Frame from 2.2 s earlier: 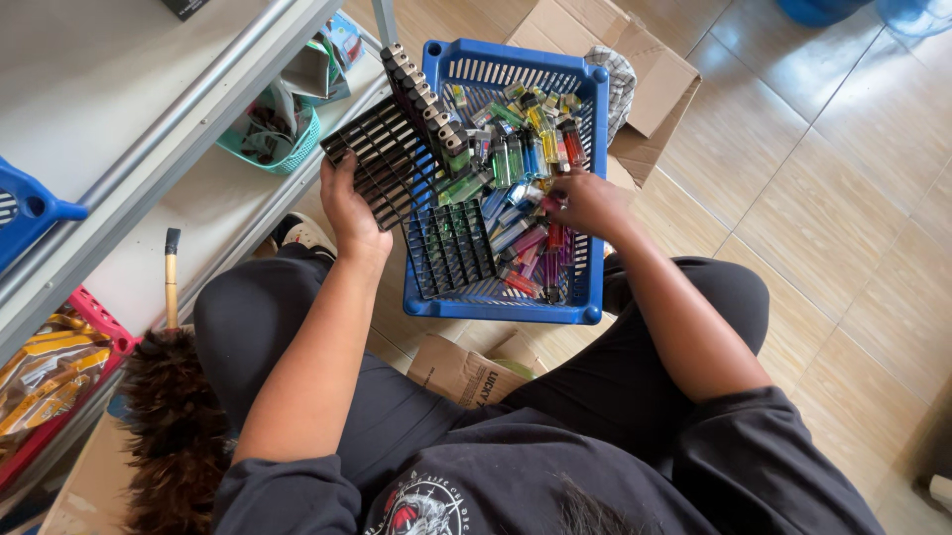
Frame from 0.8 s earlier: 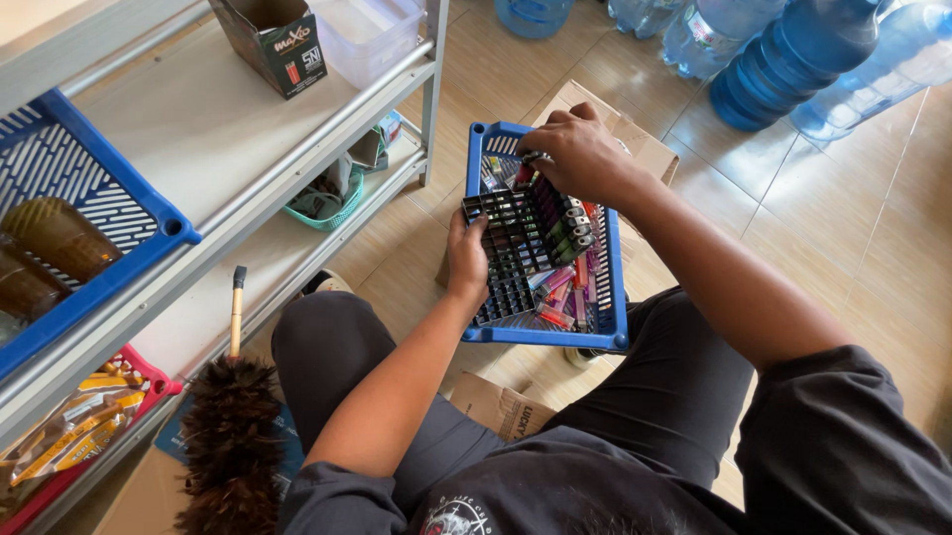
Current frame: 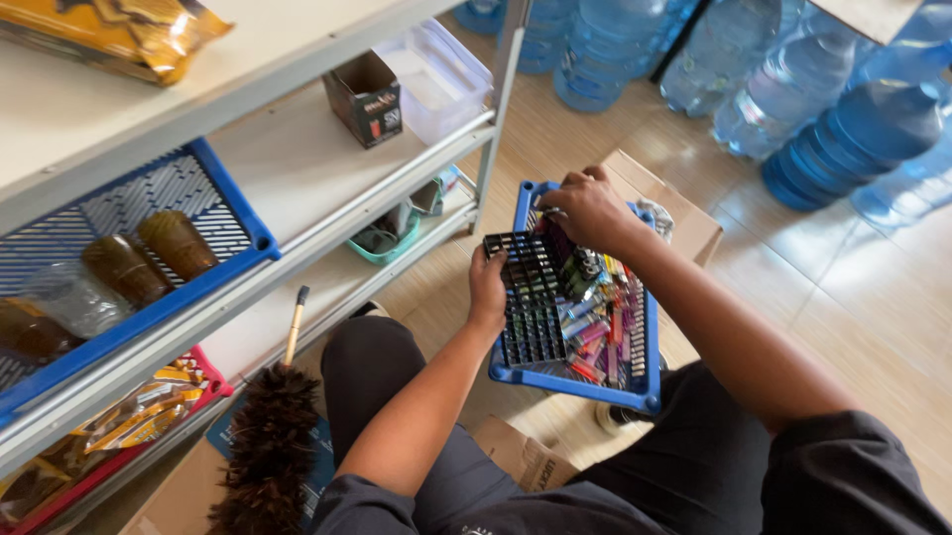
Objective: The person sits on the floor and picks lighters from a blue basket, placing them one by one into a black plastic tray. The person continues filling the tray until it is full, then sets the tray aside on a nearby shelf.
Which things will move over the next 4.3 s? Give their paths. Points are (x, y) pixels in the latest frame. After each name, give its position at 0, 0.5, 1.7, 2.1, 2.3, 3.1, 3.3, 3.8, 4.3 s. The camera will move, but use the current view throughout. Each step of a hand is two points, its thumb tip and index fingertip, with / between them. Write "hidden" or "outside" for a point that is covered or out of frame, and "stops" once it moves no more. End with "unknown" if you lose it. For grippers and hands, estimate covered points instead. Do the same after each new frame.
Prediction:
black plastic tray with rows of lighters: (533, 270) (510, 243) (442, 43) outside outside hidden hidden hidden hidden
left hand: (503, 253)/(508, 244) (473, 237)/(472, 224) (455, 229)/(454, 216) (461, 228)/(461, 215) (464, 233)/(467, 220) (510, 247)/(503, 234) (550, 251)/(551, 253) (588, 278)/(575, 251) (563, 294)/(559, 258)
right hand: (548, 221)/(540, 209) (588, 220)/(581, 204) (503, 66)/(499, 59) (423, 7)/(423, 8) outside/(411, 0) (625, 198)/(614, 187) (631, 232)/(628, 217) (603, 271)/(634, 254) (579, 279)/(589, 240)

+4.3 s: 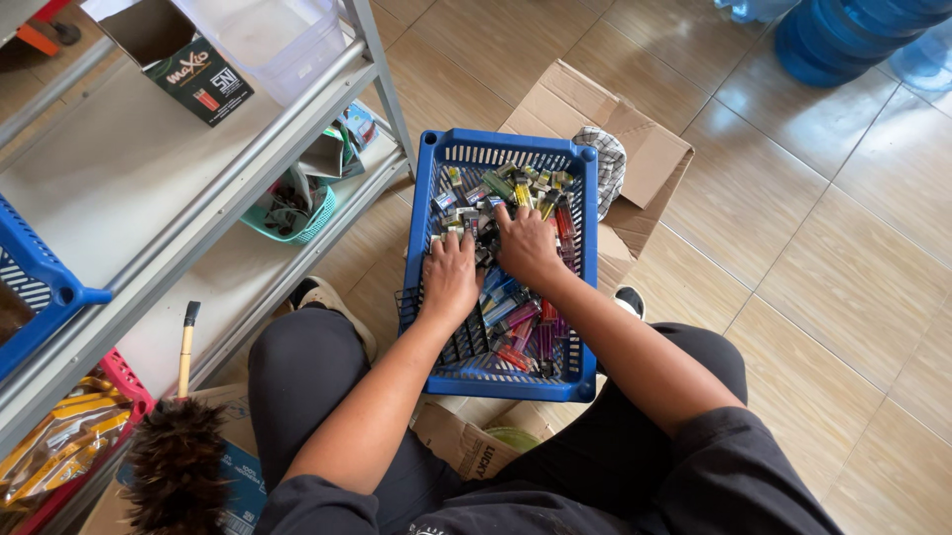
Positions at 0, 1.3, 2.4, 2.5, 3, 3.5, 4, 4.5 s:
black plastic grid tray: (454, 331) (454, 331) (454, 331) (454, 331) (454, 331) (454, 331) (457, 327) (498, 276)
bunch of blue lighters: hidden (440, 253) (468, 250) (472, 251) (508, 251) (561, 221) (555, 241) (543, 216)
green lighter: hidden (429, 263) (450, 265) (454, 264) (463, 263) (470, 268) hidden hidden
left hand: (478, 274)/(466, 235) (440, 228)/(437, 222) (454, 239)/(457, 230) (456, 236)/(462, 231) (467, 239)/(472, 231) (463, 262)/(463, 224) (473, 288)/(456, 261) (468, 256)/(472, 252)
right hand: (499, 252)/(506, 204) (529, 244)/(540, 238) (503, 228)/(495, 200) (487, 242)/(490, 215) (502, 236)/(499, 234) (560, 206)/(551, 208) (543, 221)/(535, 227) (551, 205)/(549, 184)

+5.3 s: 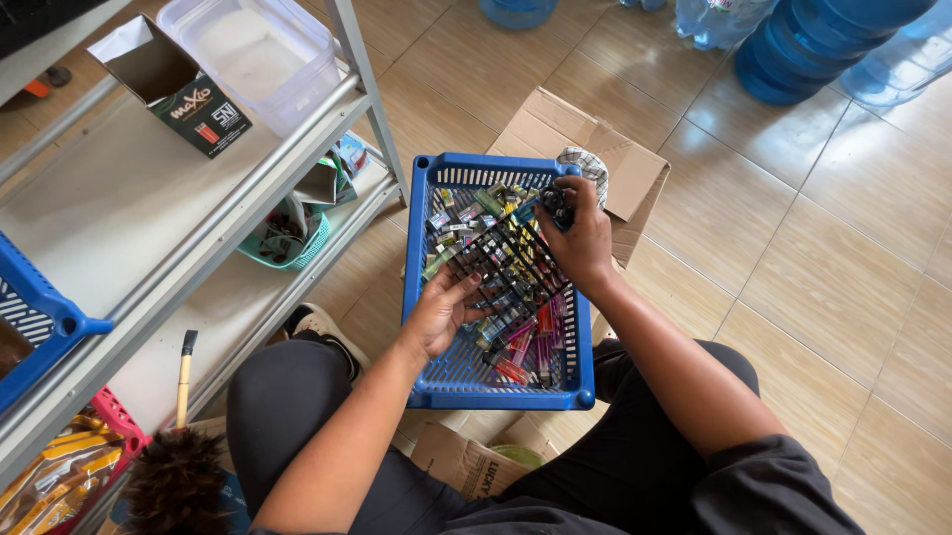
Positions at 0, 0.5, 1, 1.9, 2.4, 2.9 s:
bunch of blue lighters: (559, 205) (526, 210) (571, 218) (548, 213) (540, 215) (535, 215)
left hand: (476, 278)/(478, 262) (478, 276)/(478, 256) (471, 269)/(474, 253) (478, 276)/(462, 241) stops
right hand: (537, 208)/(562, 182) (512, 218)/(522, 180) (563, 194)/(551, 184) (522, 208)/(540, 195) (513, 210)/(530, 198) (512, 212)/(528, 200)

